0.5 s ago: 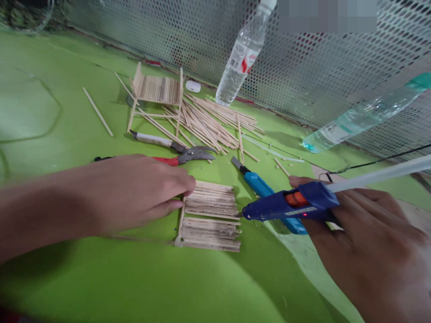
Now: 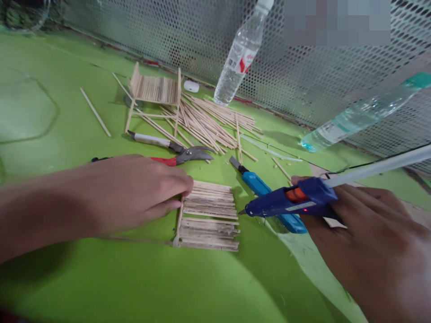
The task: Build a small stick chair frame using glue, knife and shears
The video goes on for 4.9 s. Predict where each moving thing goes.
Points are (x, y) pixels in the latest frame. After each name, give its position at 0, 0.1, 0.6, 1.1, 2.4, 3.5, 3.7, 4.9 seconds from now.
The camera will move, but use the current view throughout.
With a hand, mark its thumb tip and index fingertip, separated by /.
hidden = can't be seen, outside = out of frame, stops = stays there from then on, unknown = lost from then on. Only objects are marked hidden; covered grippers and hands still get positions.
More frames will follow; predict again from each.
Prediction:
blue hot glue gun: (363, 164) (376, 157) outside (304, 128) (278, 127) (294, 120) (298, 118) (298, 118)
wooden stick panel with two long legs: hidden hidden (209, 217) (210, 215) (209, 221) (211, 221) (210, 220) (250, 180)

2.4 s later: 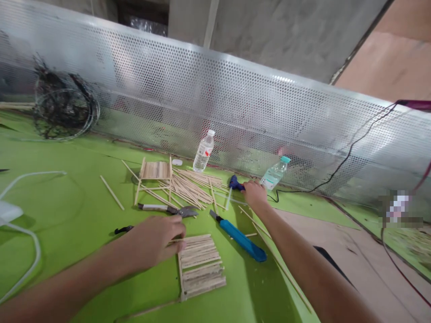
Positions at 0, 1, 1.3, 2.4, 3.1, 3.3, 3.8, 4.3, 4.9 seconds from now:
blue hot glue gun: (236, 184) (242, 180) stops
wooden stick panel with two long legs: (201, 266) (202, 264) (201, 263) (218, 225) (235, 226) (231, 231) (223, 245) (223, 247) (223, 251)
left hand: (183, 242)/(182, 249) (183, 239)/(183, 247) (181, 239)/(180, 248) (186, 228)/(191, 227) (218, 237)/(217, 241) (215, 234)/(208, 255) (219, 242)/(217, 238) (218, 242)/(218, 232) (219, 245)/(219, 236)

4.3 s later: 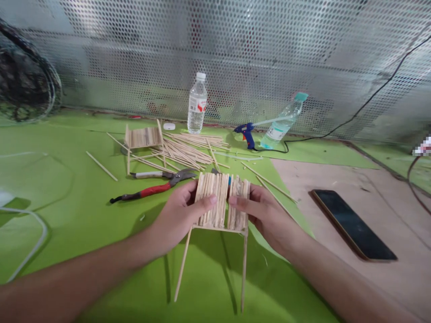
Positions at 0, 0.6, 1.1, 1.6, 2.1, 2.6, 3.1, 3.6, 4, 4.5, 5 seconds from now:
left hand: (216, 199)/(217, 190) (218, 202)/(218, 193) (217, 202)/(216, 202) (217, 203)/(215, 205) (218, 205)/(217, 201) (219, 206)/(217, 196) (221, 206)/(219, 194) (221, 208)/(218, 198) (220, 209)/(218, 200) (218, 205)/(217, 196) (215, 198)/(214, 194)
right hand: (225, 202)/(221, 192) (227, 200)/(222, 196) (225, 203)/(221, 196) (225, 205)/(224, 198) (225, 204)/(227, 201) (224, 205)/(222, 200) (225, 205)/(229, 201) (225, 203)/(225, 199) (225, 206)/(226, 200) (224, 202)/(225, 198) (221, 218)/(218, 203)

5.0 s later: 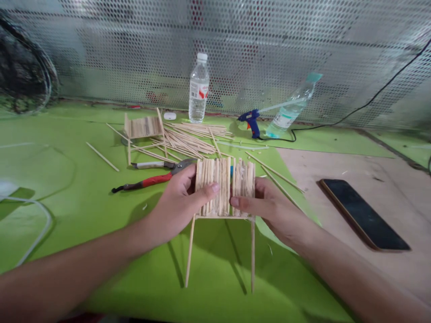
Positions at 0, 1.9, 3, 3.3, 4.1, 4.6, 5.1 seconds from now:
wooden stick panel with two long legs: (225, 188) (220, 188) (221, 190) (221, 191) (223, 190) (226, 202) (226, 203)
left hand: (219, 186)/(218, 182) (213, 182)/(202, 166) (217, 184)/(206, 168) (215, 187)/(209, 170) (215, 189)/(206, 170) (228, 200)/(227, 189) (228, 203)/(227, 192)
right hand: (226, 206)/(222, 192) (216, 203)/(218, 200) (218, 202)/(215, 189) (218, 200)/(215, 188) (221, 198)/(221, 190) (234, 176)/(238, 183) (234, 176)/(238, 182)

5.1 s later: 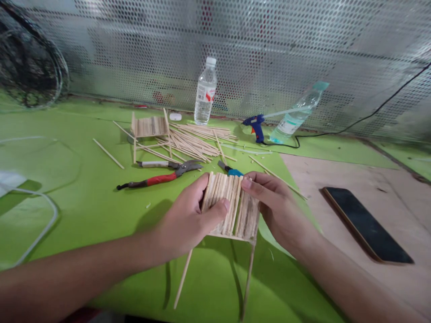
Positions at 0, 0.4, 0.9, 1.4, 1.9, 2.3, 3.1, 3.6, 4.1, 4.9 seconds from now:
wooden stick panel with two long legs: (230, 206) (232, 209) (232, 209) (232, 209) (234, 212) (234, 215) stops
left hand: (232, 206)/(231, 195) (231, 208)/(232, 199) (232, 208)/(230, 199) (231, 210)/(231, 198) (236, 211)/(234, 197) (236, 212)/(237, 198) (239, 213)/(238, 195) (238, 212)/(238, 193) (239, 214)/(237, 195) (240, 218)/(236, 200)
right hand: (240, 180)/(242, 186) (237, 185)/(240, 189) (236, 186)/(240, 190) (238, 185)/(240, 190) (240, 177)/(245, 195) (239, 181)/(246, 193) (241, 181)/(246, 190) stops

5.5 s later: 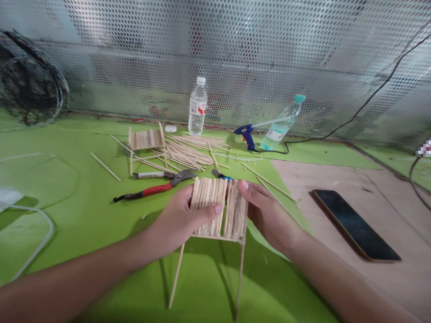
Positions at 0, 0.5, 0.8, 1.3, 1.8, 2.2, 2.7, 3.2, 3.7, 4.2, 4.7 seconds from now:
wooden stick panel with two long legs: (218, 209) (214, 203) (213, 204) (213, 205) (213, 210) (213, 214) (215, 232) (214, 217) stops
short wooden stick: hidden hidden hidden hidden (255, 188) (284, 172) (233, 218) (226, 206) (225, 215) (225, 217) (223, 219)
left hand: (224, 208)/(220, 202) (224, 212)/(215, 200) (226, 213)/(220, 203) (215, 205)/(208, 193) unknown
right hand: (234, 181)/(226, 188) (218, 207)/(215, 196) (217, 207)/(214, 198) (244, 171)/(241, 180) (255, 184)/(252, 182) (267, 170)/(264, 174) (230, 218)/(234, 216) (220, 204)/(226, 198) (225, 194)/(222, 188) stops

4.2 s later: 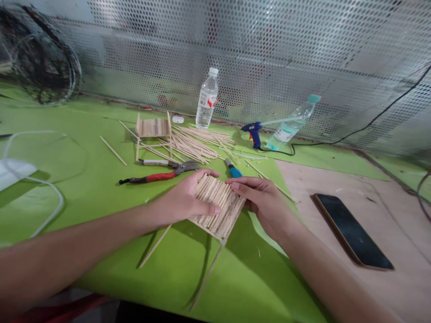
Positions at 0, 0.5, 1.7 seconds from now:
wooden stick panel with two long legs: (218, 206) (216, 208) (210, 212)
short wooden stick: (226, 207) (224, 209) (217, 212)
left hand: (224, 212)/(219, 178) (224, 212)/(219, 178) (218, 187)/(216, 179)
right hand: (229, 185)/(227, 182) (226, 185)/(227, 182) (222, 191)/(223, 187)

